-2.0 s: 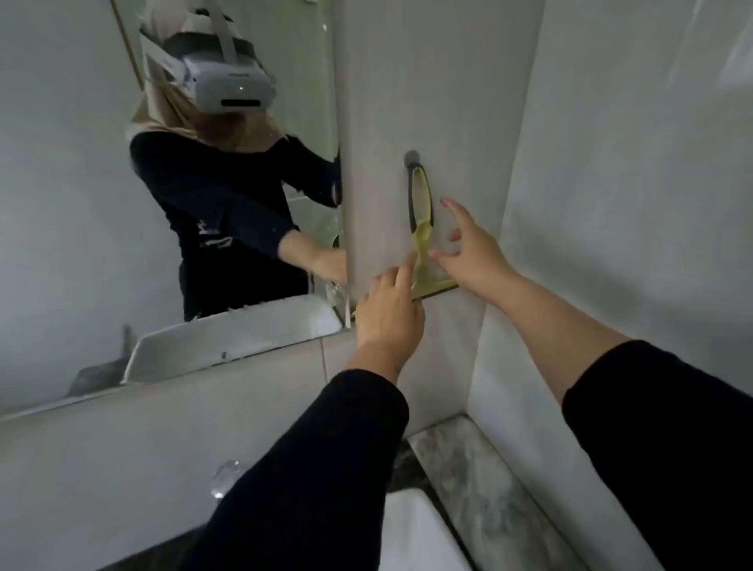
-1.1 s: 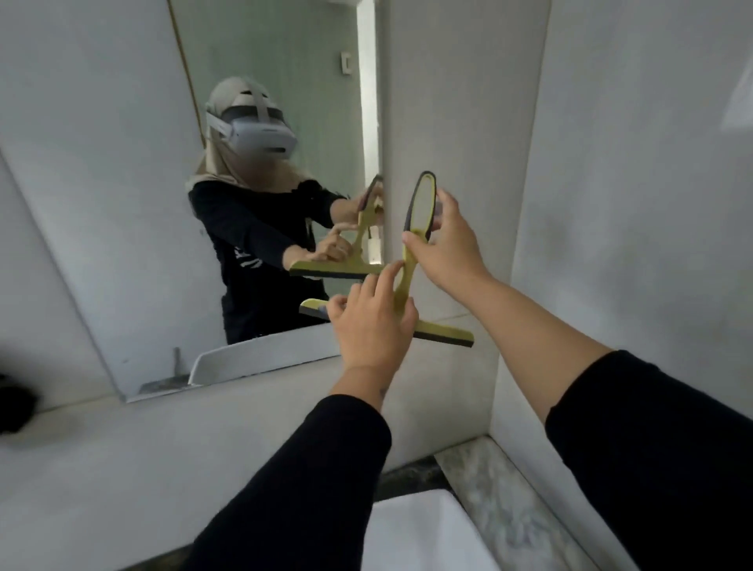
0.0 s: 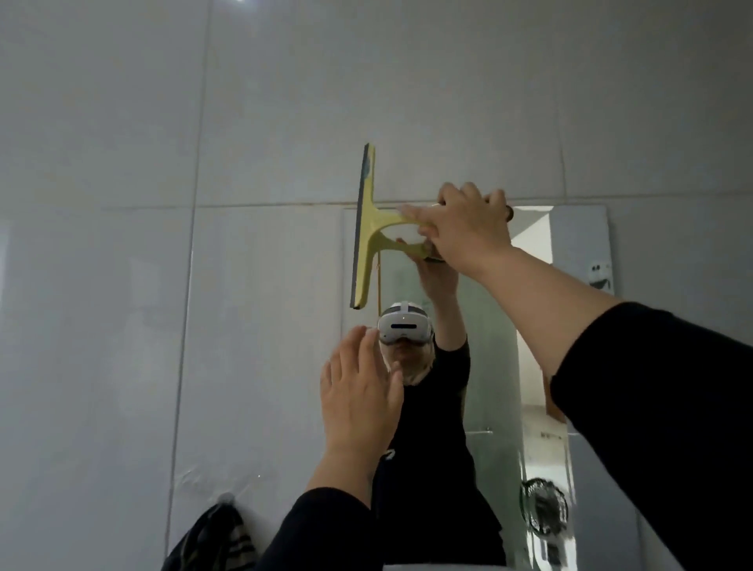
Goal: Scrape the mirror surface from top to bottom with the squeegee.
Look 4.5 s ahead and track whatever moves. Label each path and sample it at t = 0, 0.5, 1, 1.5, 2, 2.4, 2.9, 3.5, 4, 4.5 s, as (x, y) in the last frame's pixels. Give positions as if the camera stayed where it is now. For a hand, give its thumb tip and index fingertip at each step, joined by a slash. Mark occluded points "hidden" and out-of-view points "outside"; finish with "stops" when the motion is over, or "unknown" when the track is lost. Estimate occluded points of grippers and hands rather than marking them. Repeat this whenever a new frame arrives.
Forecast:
yellow squeegee: (391, 218) (389, 215) (496, 222) (587, 246) (512, 291) (413, 306) (481, 326) (573, 344) (499, 393) (442, 412)
left hand: (400, 366)/(372, 327) (422, 378)/(369, 322) (421, 380)/(368, 325) (421, 386)/(370, 328) (413, 383)/(353, 335) (398, 395)/(334, 348) (408, 399)/(365, 344) (413, 409)/(365, 348) (396, 370)/(371, 355) (393, 380)/(366, 354)
right hand: (422, 215)/(398, 194) (422, 214)/(389, 197) (543, 231)/(503, 206) (607, 265)/(593, 234) (502, 312)/(517, 280) (424, 336)/(416, 296) (521, 345)/(483, 314) (589, 378)/(574, 338) (492, 429)/(501, 384) (479, 452)/(440, 399)

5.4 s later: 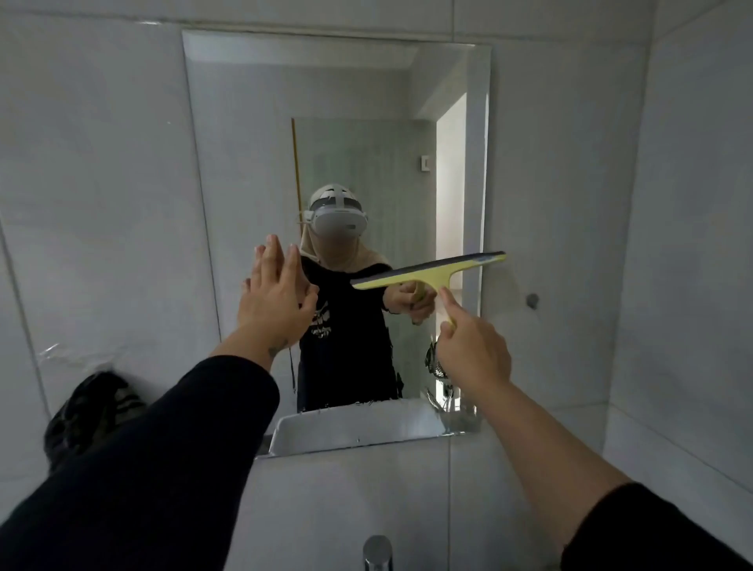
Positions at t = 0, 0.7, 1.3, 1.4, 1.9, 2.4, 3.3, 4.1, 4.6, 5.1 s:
yellow squeegee: (439, 285) (343, 322) (295, 332) (286, 326) (314, 330) (416, 317) (316, 382) (386, 388) (434, 409) (346, 443)
left hand: (316, 285)/(291, 243) (284, 281)/(263, 232) (293, 281)/(262, 232) (286, 280)/(262, 233) (282, 278)/(262, 232) (271, 290)/(260, 234) (283, 287)/(264, 233) (324, 345)/(304, 300) (330, 354)/(306, 301) (329, 355)/(306, 302)
right hand: (448, 316)/(443, 280) (338, 359)/(346, 317) (303, 377)/(296, 324) (300, 379)/(287, 318) (353, 356)/(314, 324) (440, 346)/(419, 311) (314, 418)/(318, 374) (427, 417)/(390, 377) (442, 448)/(432, 406) (346, 478)/(350, 432)

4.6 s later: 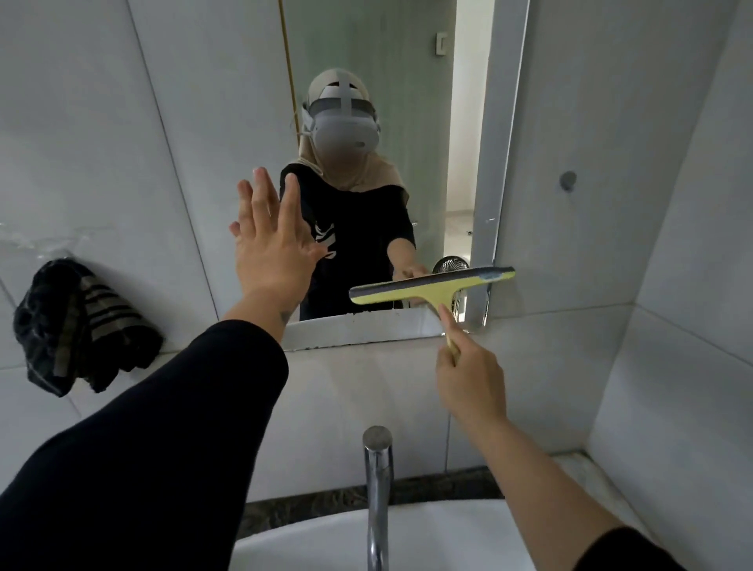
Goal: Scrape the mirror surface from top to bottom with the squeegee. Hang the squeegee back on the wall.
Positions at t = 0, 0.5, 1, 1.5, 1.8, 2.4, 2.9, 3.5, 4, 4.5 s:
yellow squeegee: (441, 303) (340, 339) (360, 350) (443, 345) (448, 348) (484, 394) (562, 361) (596, 286) (573, 264) (568, 265)
left hand: (322, 242)/(288, 174) (320, 244)/(289, 175) (321, 246)/(289, 177) (372, 314)/(358, 257) (369, 318)/(357, 257) (387, 317)/(364, 258) (517, 379)/(548, 338) (550, 335)/(564, 282) (515, 346)/(556, 283) (537, 333)/(557, 281)
right hand: (448, 343)/(440, 300) (342, 371)/(347, 326) (390, 388)/(367, 338) (464, 373)/(445, 333) (461, 379)/(446, 338) (496, 424)/(489, 378) (576, 381)/(561, 349) (611, 220)/(660, 213) (553, 207)/(584, 176) (544, 227)/(583, 188)

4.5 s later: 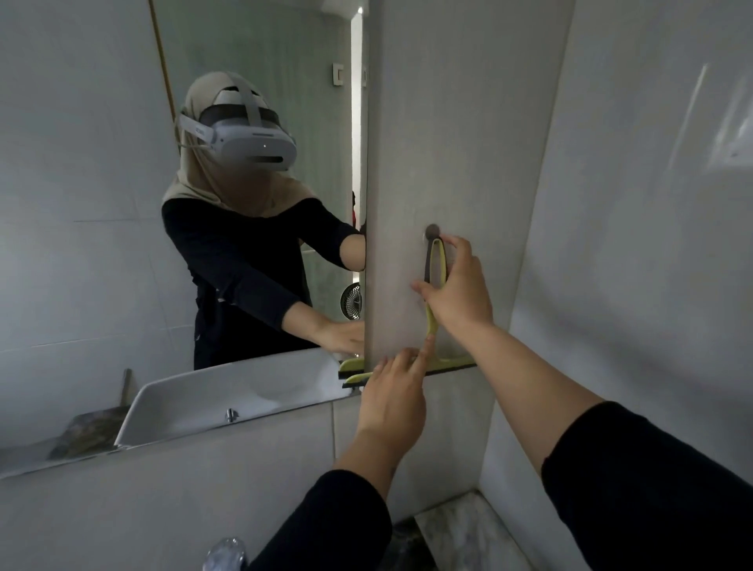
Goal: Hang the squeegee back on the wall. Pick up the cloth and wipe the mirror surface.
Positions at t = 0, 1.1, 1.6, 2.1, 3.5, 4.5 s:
yellow squeegee: (432, 326) (281, 194) stops
left hand: (412, 393)/(430, 334) outside outside outside outside outside
right hand: (413, 279)/(447, 239) outside outside outside outside outside

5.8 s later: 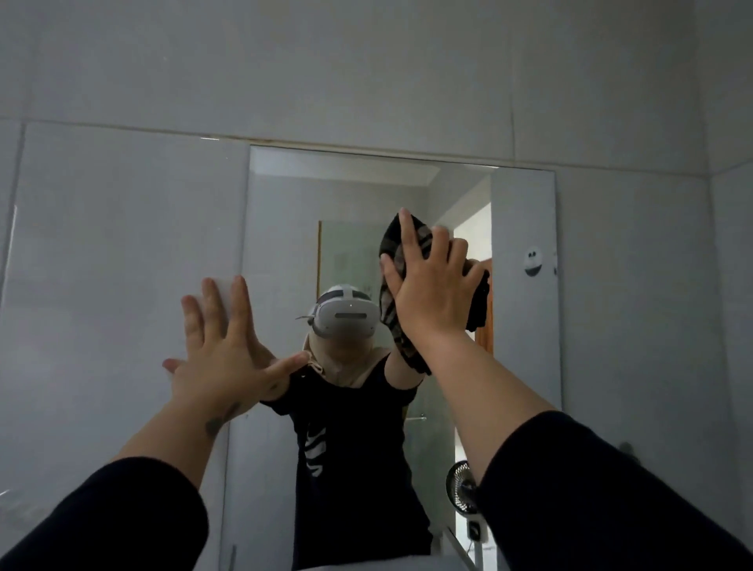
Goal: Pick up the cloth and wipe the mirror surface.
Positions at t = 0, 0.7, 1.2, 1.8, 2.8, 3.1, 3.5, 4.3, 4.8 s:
dark striped cloth: (429, 288) (518, 332) (338, 324) (363, 378) (507, 453) (392, 439) (281, 480) (464, 505) (527, 547)
left hand: (315, 357)/(234, 273) (303, 359)/(228, 277) (272, 434)/(203, 366) (267, 433)/(211, 371) (268, 440)/(212, 374) (226, 484)/(189, 424) (230, 502)/(189, 430) (225, 503)/(186, 446) (228, 511)/(216, 457)
right hand: (390, 255)/(411, 213) (497, 286)/(527, 262) (291, 302)/(307, 249) (316, 365)/(328, 311) (482, 413)/(515, 380) (346, 407)/(368, 356) (230, 482)/(226, 422) (430, 473)/(450, 421) (515, 508)/(552, 475)

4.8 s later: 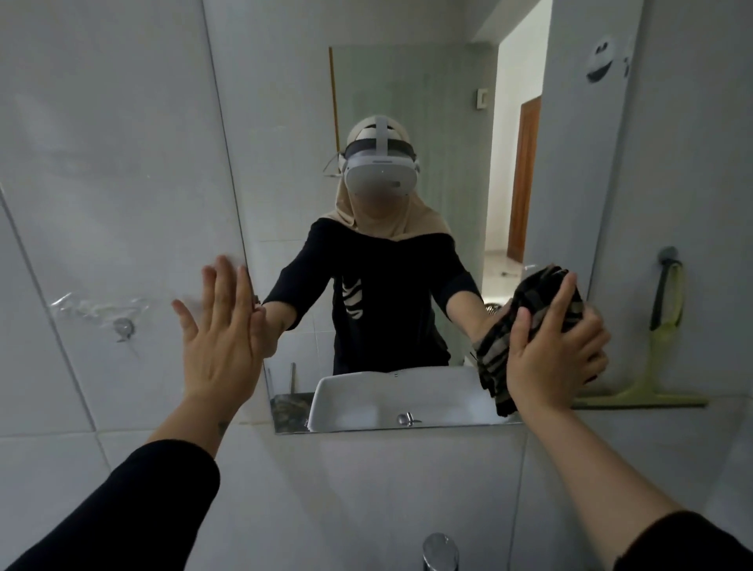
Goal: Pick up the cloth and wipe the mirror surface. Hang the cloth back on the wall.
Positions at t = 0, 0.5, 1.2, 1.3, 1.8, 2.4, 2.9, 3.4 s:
dark striped cloth: (535, 338) (335, 327) (407, 358) (443, 357) (533, 401) (370, 414) (238, 458) (100, 435)
left hand: (255, 310)/(236, 267) (246, 325)/(245, 275) (262, 364)/(242, 313) (261, 365)/(239, 312) (263, 364)/(242, 313) (268, 365)/(247, 317) (149, 450)/(169, 418) (27, 389)/(43, 383)
right hand: (528, 307)/(574, 277) (293, 320)/(291, 269) (362, 356)/(360, 308) (401, 351)/(407, 301) (519, 377)/(556, 346) (328, 407)/(327, 368) (199, 463)/(182, 410) (113, 364)/(79, 347)

